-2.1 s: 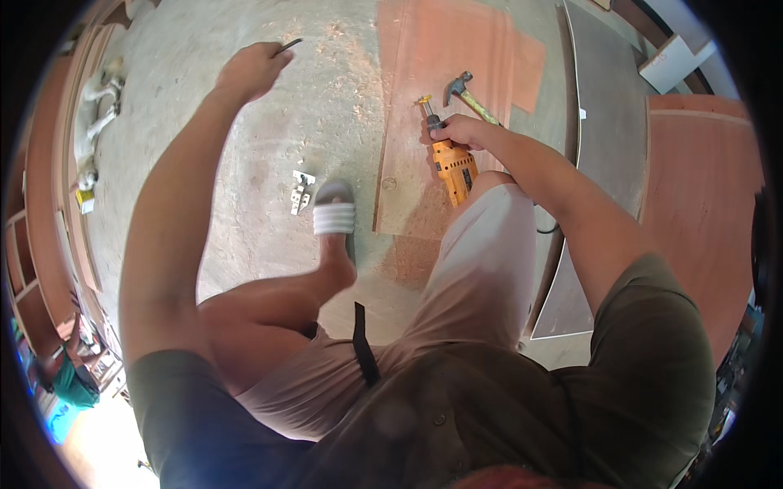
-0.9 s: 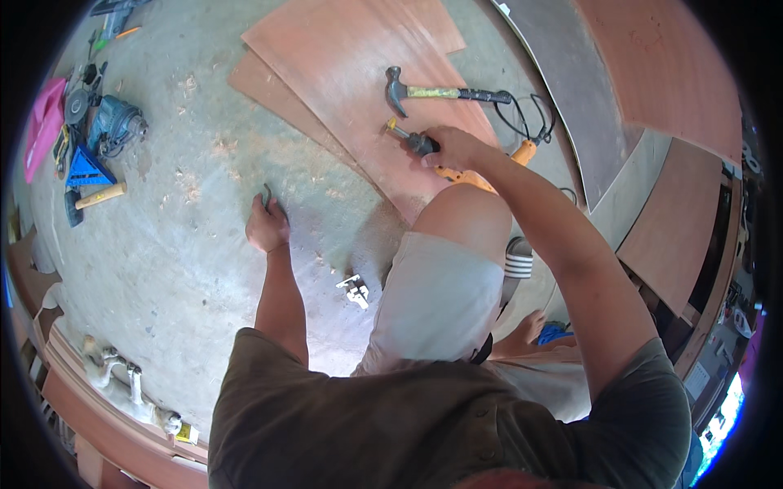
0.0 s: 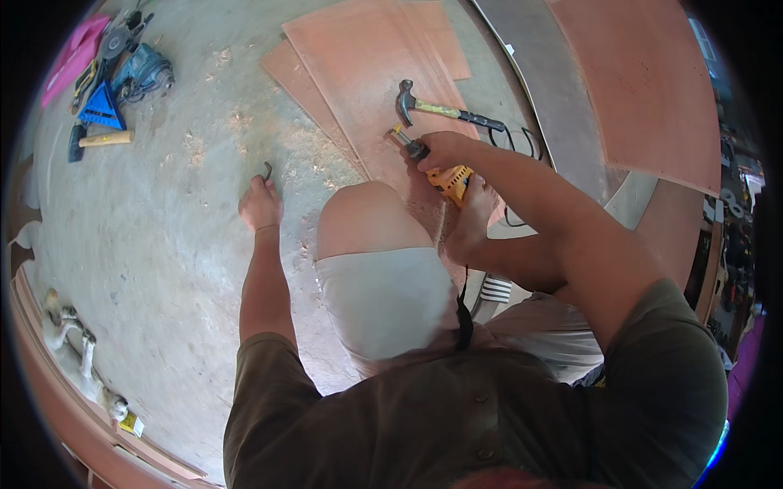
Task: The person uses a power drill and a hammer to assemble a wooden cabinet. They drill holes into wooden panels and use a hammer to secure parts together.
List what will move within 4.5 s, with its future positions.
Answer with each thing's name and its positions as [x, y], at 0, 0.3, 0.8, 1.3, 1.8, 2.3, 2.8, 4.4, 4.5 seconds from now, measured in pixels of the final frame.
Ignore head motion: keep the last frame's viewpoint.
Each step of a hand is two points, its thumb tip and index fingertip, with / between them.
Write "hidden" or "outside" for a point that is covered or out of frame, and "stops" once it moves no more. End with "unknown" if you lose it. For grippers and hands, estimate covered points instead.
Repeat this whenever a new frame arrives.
yellow corded power drill: [453, 182] [452, 189] [448, 172] [448, 157] stops
claw hammer with yellow-green and black handle: [444, 111] [444, 111] [444, 111] [449, 107] [446, 86] [475, 70] [468, 107] [454, 117] [454, 113]
small bent metal key: [267, 171] [267, 170] [263, 171] [260, 176] [342, 108] [384, 124] [394, 137] stops
left hand: [268, 181]/[261, 182] [268, 182]/[262, 182] [264, 181]/[260, 185] [259, 187]/[258, 190] [330, 111]/[325, 121] [384, 134]/[381, 135] [392, 142]/[395, 135] [397, 146]/[393, 145] [397, 147]/[394, 146]
right hand: [420, 170]/[419, 151] [419, 177]/[428, 153] [413, 162]/[422, 142] [458, 121]/[458, 110] [446, 94]/[449, 87] [469, 83]/[465, 74] [471, 126]/[452, 98] [464, 134]/[434, 111] [465, 132]/[435, 107]

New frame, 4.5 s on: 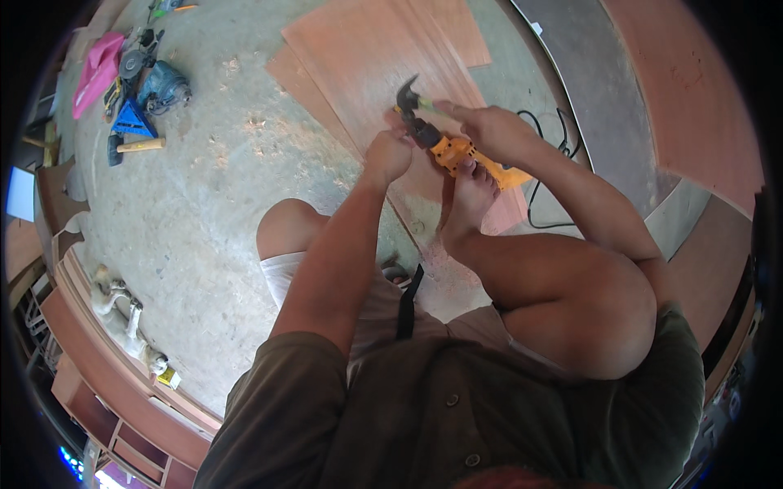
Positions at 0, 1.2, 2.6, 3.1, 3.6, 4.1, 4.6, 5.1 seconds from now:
claw hammer with yellow-green and black handle: [445, 112] [448, 106] [453, 95] [452, 99] [452, 89] [481, 80] [489, 99] [468, 94]
left hand: [409, 141]/[409, 139] [408, 140]/[411, 144] [405, 139]/[407, 142] [407, 137]/[410, 143] [409, 139]/[411, 141] [410, 156]/[410, 158] [403, 145]/[404, 148] [410, 122]/[412, 129]
right hand: [471, 128]/[437, 102] [472, 127]/[443, 96] [477, 120]/[450, 86] [474, 122]/[447, 87] [480, 114]/[450, 78] [498, 114]/[485, 74] [496, 117]/[494, 94] [477, 110]/[472, 86]

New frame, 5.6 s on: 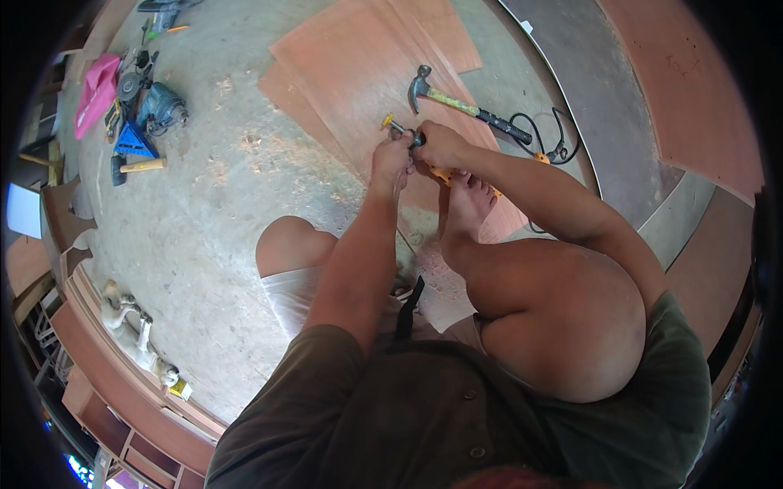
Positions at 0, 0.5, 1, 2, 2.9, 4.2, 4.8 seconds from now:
yellow corded power drill: [447, 172] [444, 169] [454, 164] [469, 169] [470, 177] hidden hidden
left hand: [409, 131]/[412, 137] [418, 130]/[418, 136] [430, 121]/[418, 128] [425, 118]/[417, 129] [417, 128]/[405, 122] unknown
right hand: [416, 152]/[423, 136] [422, 155]/[430, 139] [552, 173]/[556, 148] [686, 302]/[689, 291] [605, 259]/[610, 238] unknown

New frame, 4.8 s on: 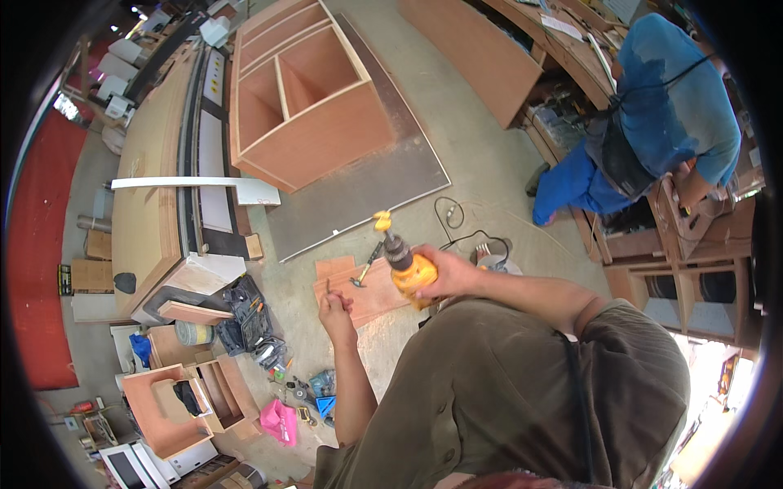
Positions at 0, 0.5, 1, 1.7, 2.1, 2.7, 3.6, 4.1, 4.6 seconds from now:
yellow corded power drill: [414, 276] [445, 254] [375, 309] [413, 357] [399, 314] [430, 114] [469, 1] stops
claw hammer with yellow-green and black handle: [367, 265] [367, 265] [367, 265] [368, 274] [377, 238] [561, 85] [505, 11] [484, 5] [485, 8]
small bent metal key: [328, 287] [382, 329] [344, 290] [362, 297] [370, 301] [417, 86] outside hidden hidden
left hand: [333, 295]/[344, 297] [391, 327]/[386, 319] [361, 300]/[359, 298] [395, 362]/[401, 363] [381, 316]/[376, 315] [422, 114]/[414, 107] outside outside outside
right hand: [419, 297]/[414, 255] [442, 276]/[440, 233] [388, 327]/[360, 280] [386, 258]/[381, 256] [410, 234]/[411, 232] [547, 100]/[551, 107] [507, 18]/[506, 20] [485, 8]/[486, 14] [484, 9]/[485, 13]

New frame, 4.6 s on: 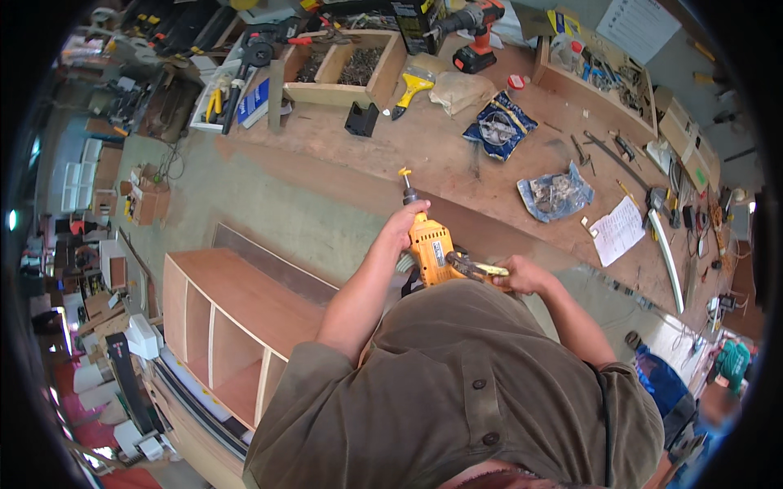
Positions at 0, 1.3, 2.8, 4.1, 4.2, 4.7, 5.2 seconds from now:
yellow corded power drill: [433, 249] [435, 218] [444, 190] [423, 189] stops
claw hammer with yellow-green and black handle: [488, 269] [496, 192] [479, 144] [431, 159] stops
small bent metal key: hidden hidden hidden [357, 183] [367, 174] [383, 176] [383, 178]
left hand: [429, 202]/[424, 209] [402, 182]/[410, 188] [408, 166]/[415, 179] [359, 188]/[364, 184] [366, 179]/[371, 175] [380, 179]/[385, 180] [376, 185]/[383, 190]
right hand: [495, 283]/[493, 278] [508, 203]/[508, 200] [491, 151]/[488, 144] [431, 178]/[432, 180] stops

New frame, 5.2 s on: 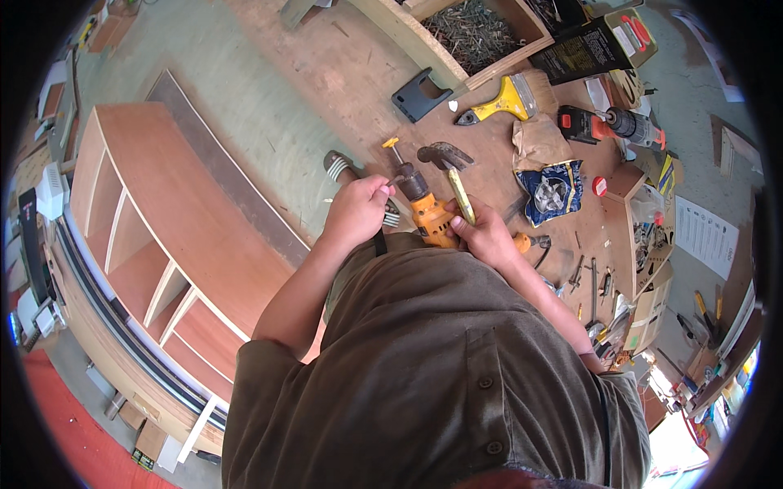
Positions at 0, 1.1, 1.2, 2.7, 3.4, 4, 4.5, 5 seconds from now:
claw hammer with yellow-green and black handle: [460, 194] [474, 165] [474, 161] [446, 168] [441, 169] [433, 170] [430, 167] [425, 164]
right hand: [449, 217]/[447, 208] [481, 181]/[486, 164] [482, 181]/[487, 166] [470, 199]/[443, 159] [469, 203]/[438, 163] [466, 198]/[432, 162] [464, 194]/[427, 160] [459, 192]/[421, 156]

